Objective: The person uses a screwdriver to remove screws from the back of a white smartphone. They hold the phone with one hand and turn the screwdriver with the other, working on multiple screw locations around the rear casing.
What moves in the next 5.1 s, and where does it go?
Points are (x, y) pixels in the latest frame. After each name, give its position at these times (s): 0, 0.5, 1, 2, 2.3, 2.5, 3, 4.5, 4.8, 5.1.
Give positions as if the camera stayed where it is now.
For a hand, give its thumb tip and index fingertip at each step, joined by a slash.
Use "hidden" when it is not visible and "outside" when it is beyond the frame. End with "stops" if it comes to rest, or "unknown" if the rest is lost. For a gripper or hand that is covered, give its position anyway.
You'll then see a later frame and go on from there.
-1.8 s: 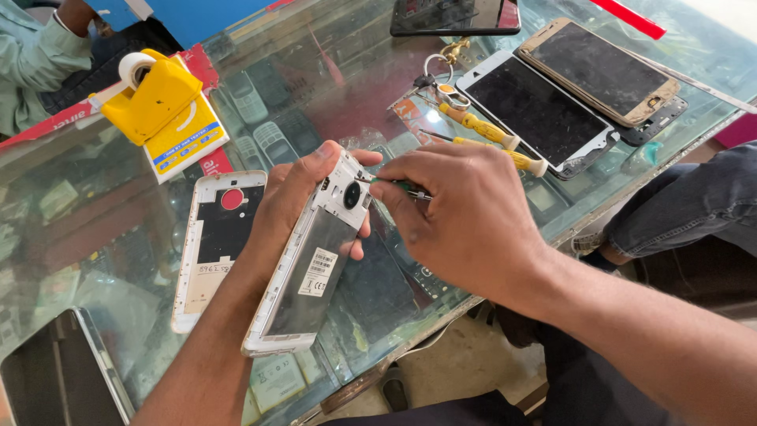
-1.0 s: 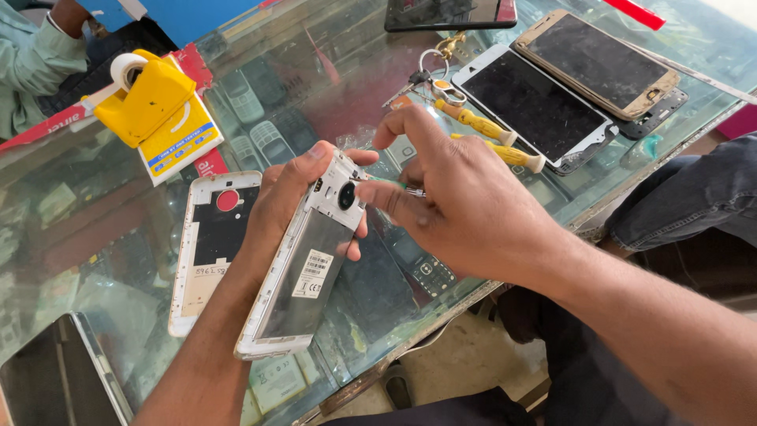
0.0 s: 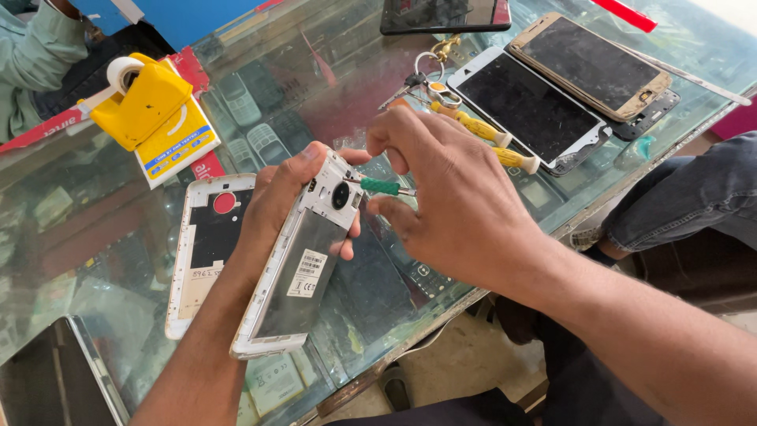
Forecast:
white smartphone with back cover removed: (298, 259) (300, 259) (292, 247) (294, 245) (293, 247) (289, 247) stops
green precision screwdriver: (405, 192) (406, 191) (385, 177) (375, 175) (373, 175) (384, 182) (363, 177) (364, 178) (379, 186) (376, 180)
left hand: (314, 145)/(367, 161) (313, 146)/(367, 162) (299, 135)/(344, 149) (287, 139)/(344, 153) (288, 135)/(347, 152) (292, 137)/(347, 152) (309, 142)/(343, 158) stops
right hand: (367, 197)/(377, 139) (364, 207)/(382, 136) (343, 189)/(364, 128) (346, 182)/(371, 134) (361, 167)/(380, 135) (348, 191)/(371, 142) (357, 177)/(369, 154) (357, 178)/(369, 137) (357, 170)/(368, 150) (354, 188)/(370, 158)

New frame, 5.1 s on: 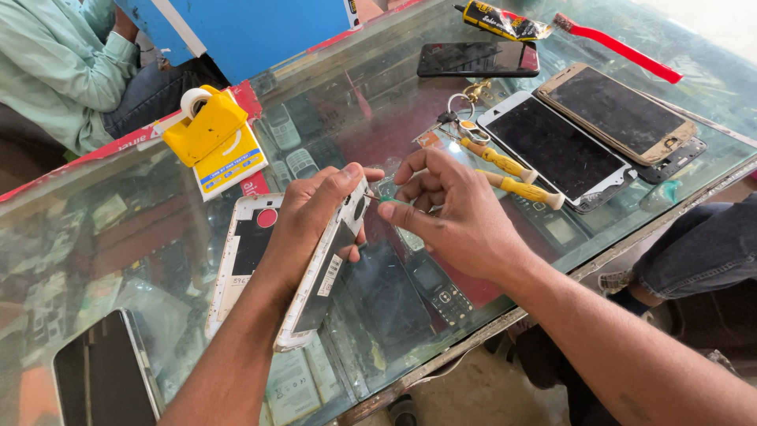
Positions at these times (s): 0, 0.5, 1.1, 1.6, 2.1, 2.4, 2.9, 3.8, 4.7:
green precision screwdriver: (408, 206) (414, 203) (410, 210) (415, 214) (408, 210) (413, 212) (419, 210) (424, 209) (412, 207)
right hand: (388, 212)/(404, 186) (392, 212)/(400, 198) (396, 191)/(399, 189) (399, 191)/(404, 185) (398, 206)/(413, 175) (399, 193)/(412, 175) (392, 215)/(412, 177) (399, 212)/(402, 195) (400, 206)/(400, 203)

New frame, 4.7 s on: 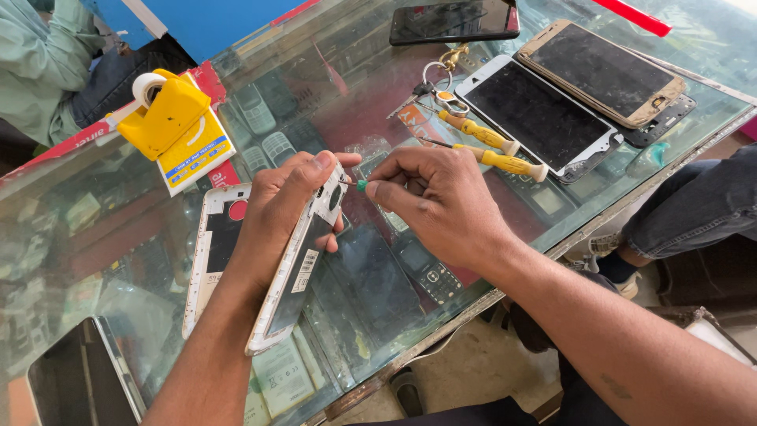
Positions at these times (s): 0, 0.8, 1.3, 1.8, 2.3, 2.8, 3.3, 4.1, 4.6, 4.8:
right hand: (374, 190)/(374, 187) (371, 187)/(382, 155) (359, 205)/(381, 144) (352, 193)/(380, 146) (371, 173)/(383, 157) (365, 207)/(379, 145) (363, 199)/(378, 162) (366, 199)/(371, 183) (362, 199)/(372, 169) (377, 177)/(378, 171)

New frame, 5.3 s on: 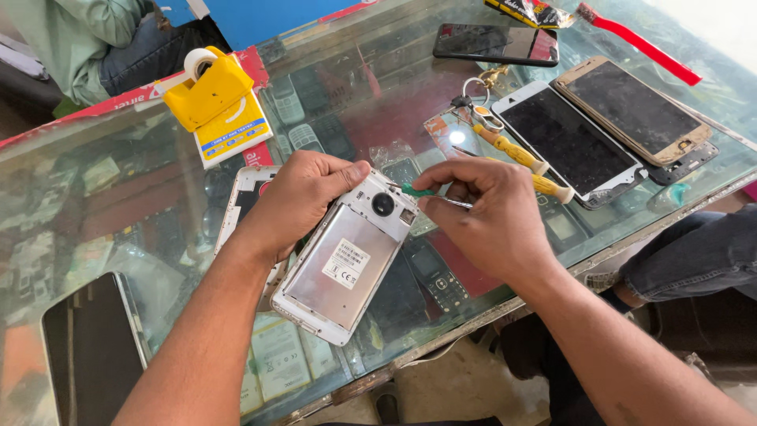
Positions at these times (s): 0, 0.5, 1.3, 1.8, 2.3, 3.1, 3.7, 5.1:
white smartphone with back cover removed: (345, 257) (364, 254) (368, 257) stops
green precision screwdriver: (442, 198) (451, 150) (450, 123) (434, 150) (421, 154) (414, 161) (424, 159) (426, 163)
left hand: (367, 167)/(379, 198) (392, 225)/(385, 185) (361, 177)/(364, 166) (397, 235)/(387, 194) stops
right hand: (424, 204)/(421, 187) (436, 162)/(449, 143) (448, 119)/(465, 85) (425, 148)/(445, 93) (411, 155)/(427, 105) (415, 180)/(409, 104) (409, 191)/(422, 115) (431, 194)/(417, 112)

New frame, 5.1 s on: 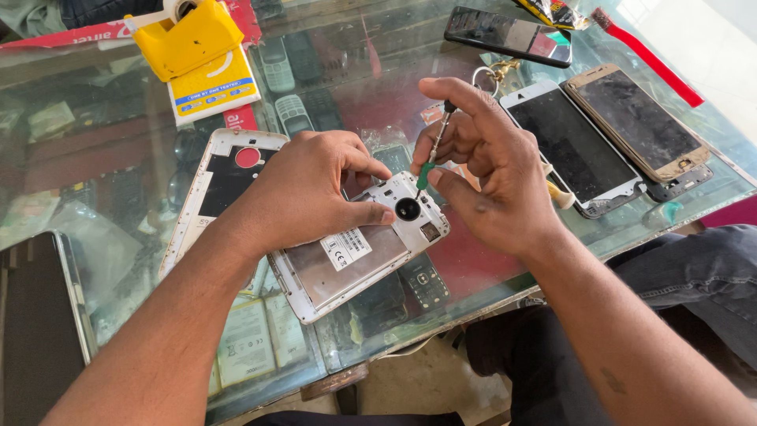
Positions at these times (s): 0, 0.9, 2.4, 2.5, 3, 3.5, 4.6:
green precision screwdriver: (434, 148) (430, 144) (443, 145) (442, 144) (457, 127) (441, 130) hidden
right hand: (434, 182)/(433, 88) (401, 188)/(420, 87) (434, 172)/(438, 84) (412, 174)/(435, 90) (436, 145)/(477, 82) (422, 148)/(454, 90) (408, 151)/(425, 145)

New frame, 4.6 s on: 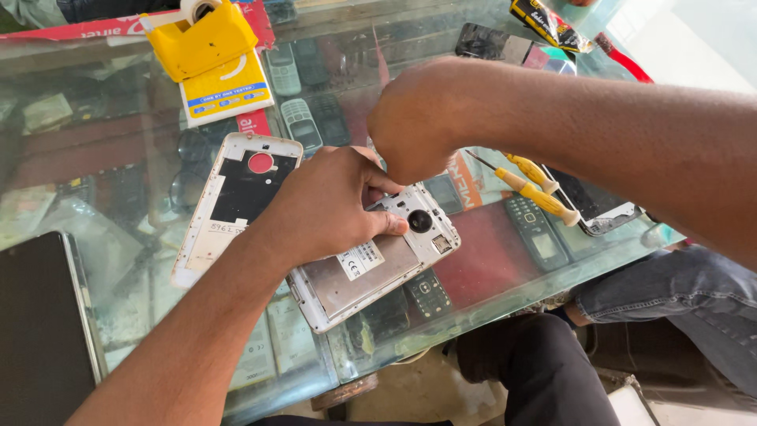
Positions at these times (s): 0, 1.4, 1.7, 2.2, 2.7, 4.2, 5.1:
right hand: (422, 164)/(438, 158) (419, 178)/(455, 161) (437, 166)/(435, 159) (449, 169)/(427, 158) (436, 171)/(442, 157) (427, 196)/(451, 162) (429, 210)/(458, 165)

